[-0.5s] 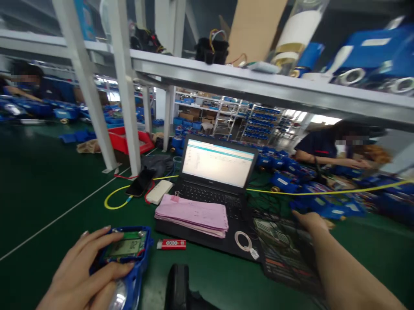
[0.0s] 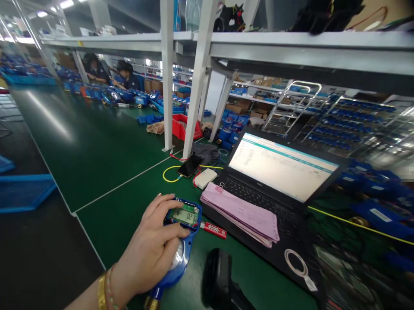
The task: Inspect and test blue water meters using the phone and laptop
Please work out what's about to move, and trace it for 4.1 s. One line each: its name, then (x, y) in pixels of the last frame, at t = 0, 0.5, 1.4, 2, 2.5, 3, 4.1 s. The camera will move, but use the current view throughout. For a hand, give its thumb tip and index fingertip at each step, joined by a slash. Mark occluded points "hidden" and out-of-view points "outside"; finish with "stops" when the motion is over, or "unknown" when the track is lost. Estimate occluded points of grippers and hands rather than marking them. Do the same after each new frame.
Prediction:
blue water meter: (177, 245) (171, 244) (169, 243) (169, 245) (167, 254) (167, 250) (170, 263)
blue meter cover with clear window: hidden hidden (179, 211) (179, 212) (175, 220) stops
left hand: (173, 234)/(190, 238) (168, 226)/(165, 199) (169, 230)/(156, 195) (171, 231)/(166, 190) (171, 241)/(155, 195) (170, 226)/(164, 200) (166, 221)/(162, 203)

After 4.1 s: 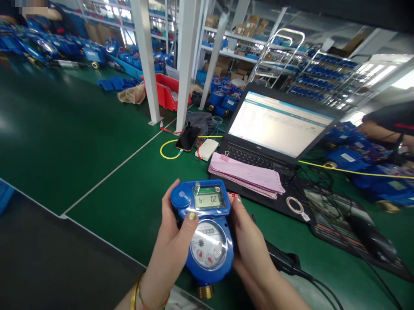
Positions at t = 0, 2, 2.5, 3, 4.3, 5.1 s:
blue water meter: (207, 239) (227, 259) (223, 255) (232, 264) (228, 255) (232, 254)
blue meter cover with clear window: (201, 199) outside outside outside outside outside
right hand: (231, 192)/(214, 186) (319, 309)/(253, 222) outside/(251, 220) outside/(263, 225) outside/(255, 224) outside/(257, 224)

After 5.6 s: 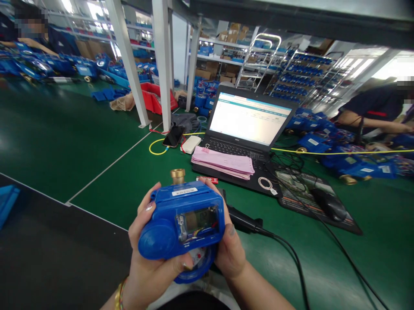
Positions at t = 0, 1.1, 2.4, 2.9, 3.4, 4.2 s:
blue water meter: (183, 200) (184, 202) (179, 203) (184, 231) (181, 201) (184, 197)
blue meter cover with clear window: (182, 228) (181, 223) (167, 173) (193, 194) (266, 181) (272, 177)
left hand: (193, 258)/(150, 208) (188, 263)/(147, 200) (167, 185)/(148, 166) (199, 225)/(165, 168) (193, 200)/(190, 183) (194, 200)/(190, 188)
right hand: (234, 221)/(208, 184) (240, 241)/(204, 179) (205, 176)/(189, 169) (205, 212)/(220, 159) (276, 193)/(244, 181) (289, 184)/(254, 176)

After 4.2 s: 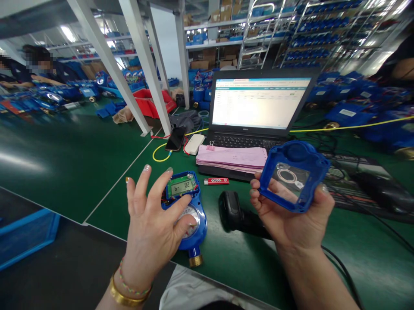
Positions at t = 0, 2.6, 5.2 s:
blue water meter: (186, 213) (102, 174) (68, 147)
left hand: (196, 218)/(191, 201) (107, 192)/(93, 179) (77, 158)/(37, 149)

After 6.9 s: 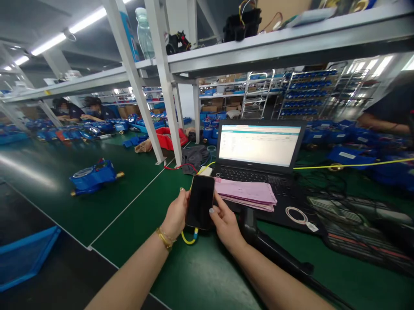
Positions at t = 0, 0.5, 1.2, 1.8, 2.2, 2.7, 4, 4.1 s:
right hand: (210, 207)/(211, 191) (212, 205)/(212, 191) (210, 208)/(212, 191) (210, 211)/(207, 219) (215, 208)/(208, 196) (214, 208)/(208, 196) (213, 209)/(207, 199) (212, 209)/(207, 200)

